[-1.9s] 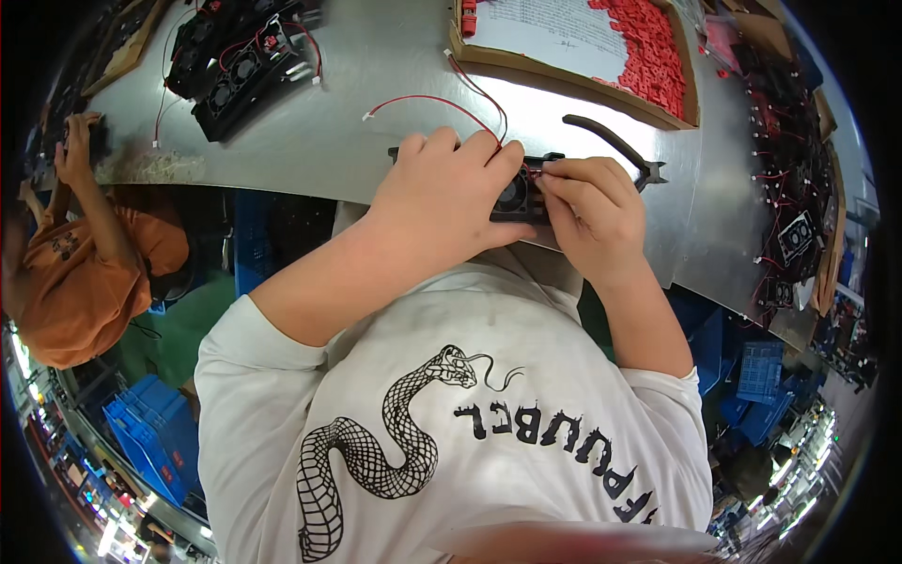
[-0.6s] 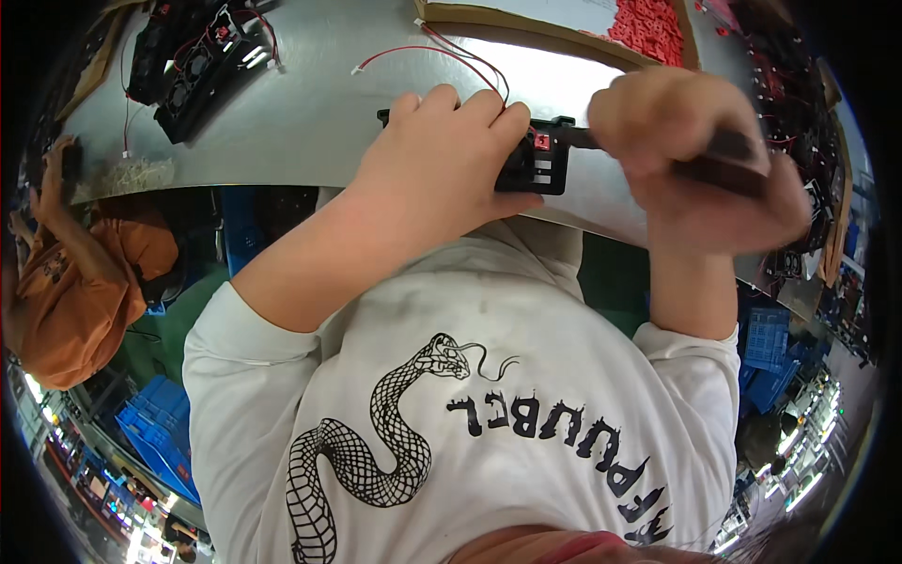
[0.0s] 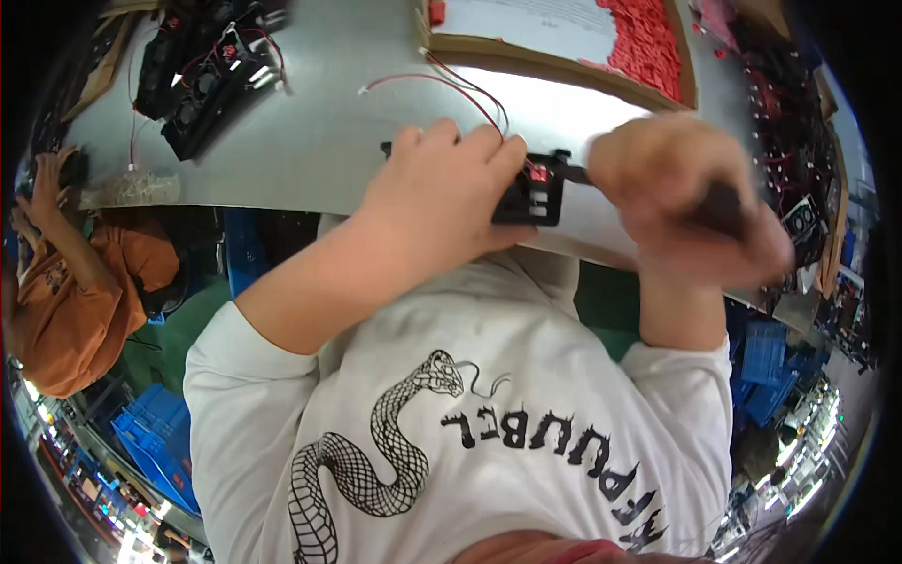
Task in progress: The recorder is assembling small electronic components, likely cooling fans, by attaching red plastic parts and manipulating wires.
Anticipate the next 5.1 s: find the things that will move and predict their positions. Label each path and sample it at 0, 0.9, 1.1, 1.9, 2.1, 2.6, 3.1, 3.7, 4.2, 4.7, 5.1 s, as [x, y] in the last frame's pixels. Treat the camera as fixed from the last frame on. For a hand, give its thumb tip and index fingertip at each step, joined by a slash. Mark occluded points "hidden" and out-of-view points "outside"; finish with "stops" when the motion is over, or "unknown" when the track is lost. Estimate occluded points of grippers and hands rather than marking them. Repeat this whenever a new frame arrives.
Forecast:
black dual-fan assembly: [479, 183] [478, 167] [498, 190] [472, 176] [471, 174] [509, 139] [502, 189] [488, 175] [492, 183] [490, 171] [491, 174]
dark-handled pliers: [655, 195] [644, 165] [673, 198] [634, 180] [632, 182] [584, 191] [641, 196] [631, 189] [643, 177] [646, 174] [639, 182]
small red plastic clip: [538, 173] [534, 155] [549, 171] [538, 163] [537, 164] [544, 169] [551, 175] [539, 176] [546, 173] [541, 161] [543, 165]
left hand: [514, 217]/[508, 154] [514, 217]/[508, 155] [520, 225]/[522, 147] [519, 221]/[506, 149] [515, 221]/[506, 148] [515, 225]/[518, 168] [522, 224]/[521, 157] [501, 223]/[526, 165] [510, 217]/[520, 145] stops
right hand: [775, 219]/[683, 185] [733, 196]/[618, 165] [801, 255]/[724, 163] [770, 247]/[695, 118] [760, 250]/[690, 143] [677, 214]/[555, 246] [749, 294]/[669, 141] [748, 224]/[613, 177] [769, 224]/[706, 106] [768, 247]/[725, 120] [756, 256]/[717, 171]

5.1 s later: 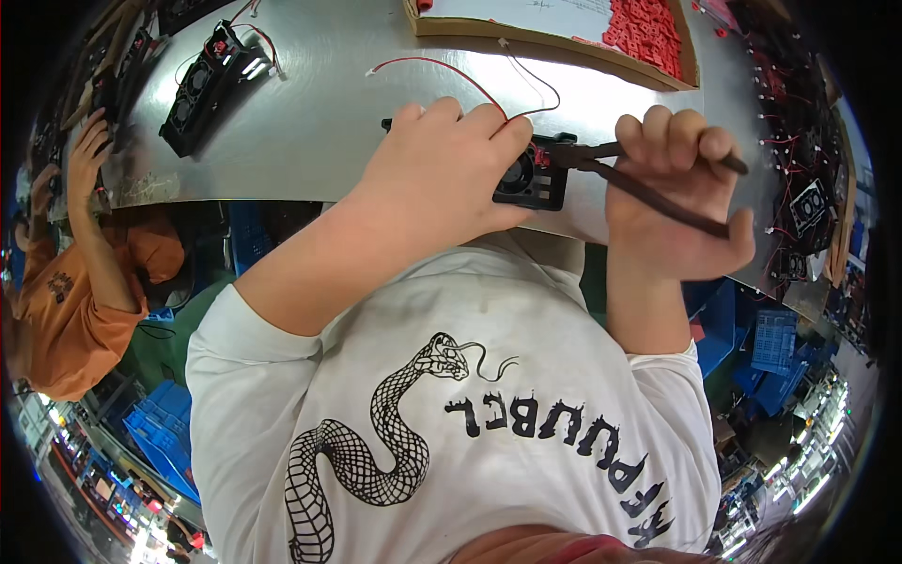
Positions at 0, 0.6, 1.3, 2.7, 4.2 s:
black dual-fan assembly: [481, 164] [481, 166] [395, 123] [188, 5] [188, 5]
black dual-fan assembly: hidden hidden hidden [528, 257] [433, 141]
dark-handled pliers: [637, 169] [633, 214] [659, 199] [616, 137] [616, 137]
small red plastic clip: [541, 157] [542, 154] [449, 97] hidden hidden
left hand: [504, 210]/[518, 131] [509, 211]/[517, 129] [435, 154]/[426, 67] [534, 256]/[600, 142] [454, 183]/[428, 95]
right hand: [761, 244]/[717, 156] [724, 347]/[703, 189] [726, 297]/[722, 179] [624, 298]/[622, 271] outside

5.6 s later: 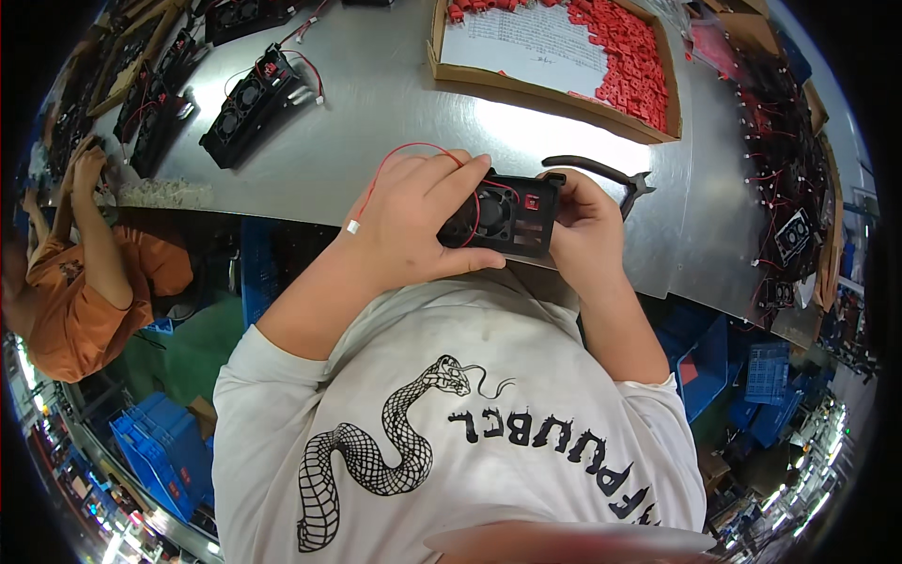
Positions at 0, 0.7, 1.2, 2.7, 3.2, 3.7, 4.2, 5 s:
black dual-fan assembly: [479, 211] [445, 183] [444, 207] [467, 202] [480, 216] [481, 227] [481, 220] [492, 224]
small red plastic clip: [531, 202] [493, 205] [496, 193] [510, 194] [525, 206] [528, 222] [525, 209] hidden
left hand: [491, 263]/[484, 161] [464, 235]/[438, 140] [462, 258]/[440, 158] [474, 243]/[474, 163] [486, 255]/[488, 176] [485, 268]/[496, 190] [488, 260]/[489, 182] [501, 262]/[503, 184]
right hand: [526, 211]/[533, 185] [520, 225]/[523, 203] [513, 207]/[515, 189] [519, 207]/[518, 184] [535, 213]/[533, 198] [600, 88]/[602, 77] [605, 95]/[608, 82] [548, 222]/[546, 210]

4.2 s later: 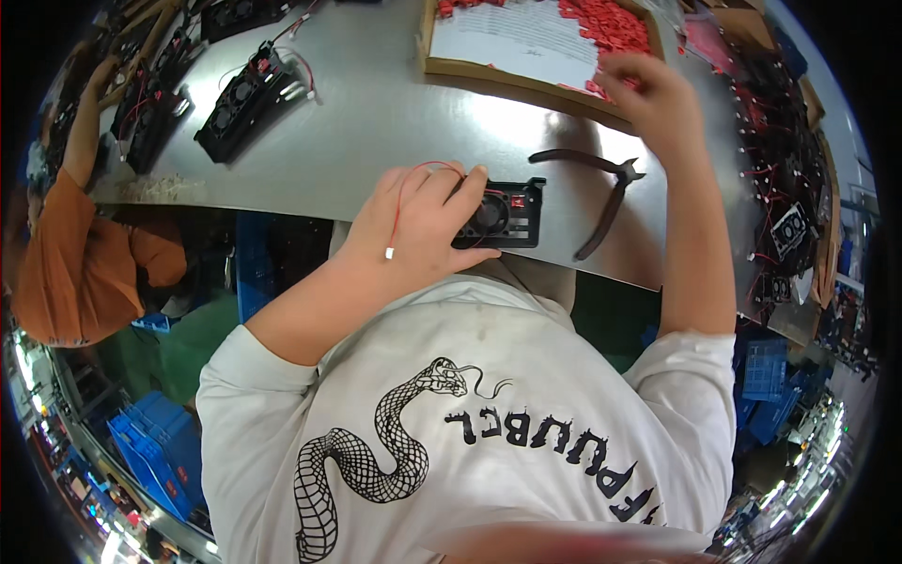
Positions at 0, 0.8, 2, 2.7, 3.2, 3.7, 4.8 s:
black dual-fan assembly: [472, 213] [484, 217] [496, 209] [492, 210] [486, 217] [490, 217] [495, 216]
dark-handled pliers: [600, 182] [600, 182] [636, 217] [638, 204] [619, 214] stops
left hand: [480, 253]/[481, 174] [493, 255]/[494, 176] [507, 257]/[515, 175] [505, 252]/[507, 177] [508, 257]/[501, 177] [508, 258]/[502, 176] [499, 254]/[514, 176]
right hand: [598, 88]/[602, 76] [540, 215]/[538, 203] [758, 238]/[675, 236] [744, 247]/[654, 211] [746, 274]/[674, 158] [737, 262]/[666, 172] [719, 294]/[641, 171]

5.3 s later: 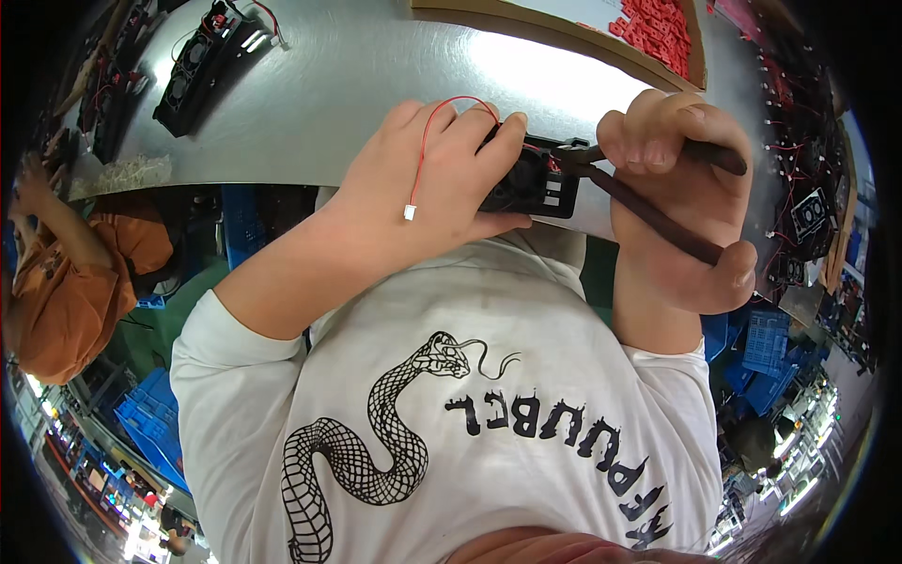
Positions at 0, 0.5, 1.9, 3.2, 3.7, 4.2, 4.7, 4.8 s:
black dual-fan assembly: [493, 169] [497, 170] [499, 170] [497, 171] [505, 179] [495, 174] [485, 179] [442, 134]
dark-handled pliers: [641, 176] [672, 212] [656, 196] [648, 223] [647, 209] [649, 218] [718, 266] [754, 275]
small red plastic clip: [552, 162] hidden [556, 174] [553, 169] [553, 169] [554, 169] [544, 172] [495, 112]
left hand: [511, 216]/[515, 125] [496, 215]/[536, 136] [500, 220]/[518, 133] [499, 221]/[515, 130] [509, 227]/[527, 140] [506, 222]/[515, 132] [487, 217]/[502, 131] [446, 172]/[451, 82]
right hand: [754, 298]/[679, 110] [758, 310]/[630, 240] [776, 271]/[723, 135] [720, 359]/[730, 234] [752, 284]/[721, 217] [733, 327]/[728, 204] [735, 336]/[721, 215] [551, 424]/[564, 378]

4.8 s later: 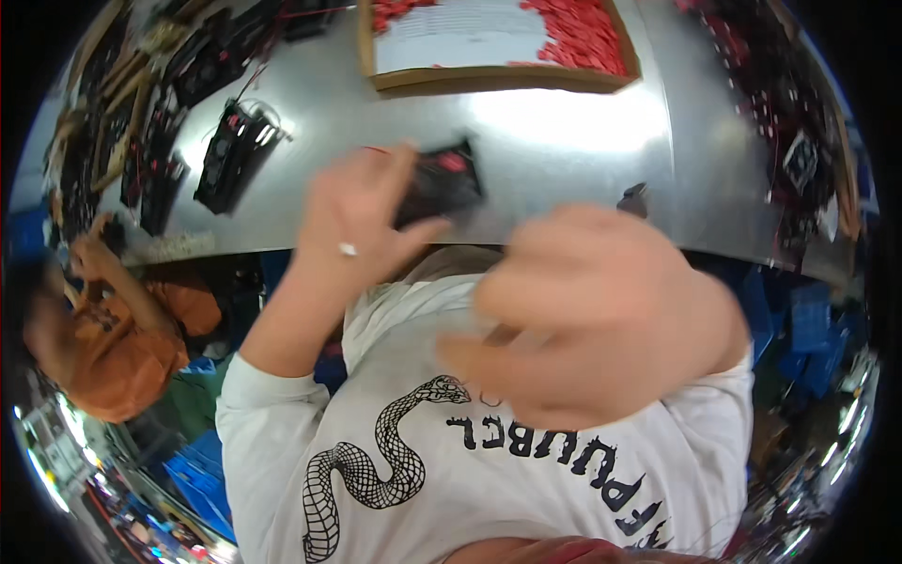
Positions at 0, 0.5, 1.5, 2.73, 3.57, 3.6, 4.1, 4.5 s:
black dual-fan assembly: [416, 190] [210, 105] stops
black dual-fan assembly: hidden hidden hidden [521, 118] [396, 184] [390, 185] [380, 179] [434, 198]
dark-handled pliers: [627, 211] [647, 247] hidden hidden [627, 153] stops
small red plastic clip: hidden hidden hidden hidden hidden hidden [497, 158] [483, 177]
left hand: [426, 221]/[409, 147] [259, 105]/[189, 82] [391, 177]/[369, 117] [584, 236]/[619, 180] [428, 213]/[406, 142] [427, 214]/[403, 144] [418, 205]/[374, 136] [471, 246]/[451, 154]
right hand: [506, 406]/[491, 353] [590, 418]/[582, 417] [575, 180]/[569, 100] [579, 103]/[568, 70] [399, 22]/[383, 18] [404, 21]/[389, 18] [498, 163]/[493, 152] [500, 193]/[512, 179]

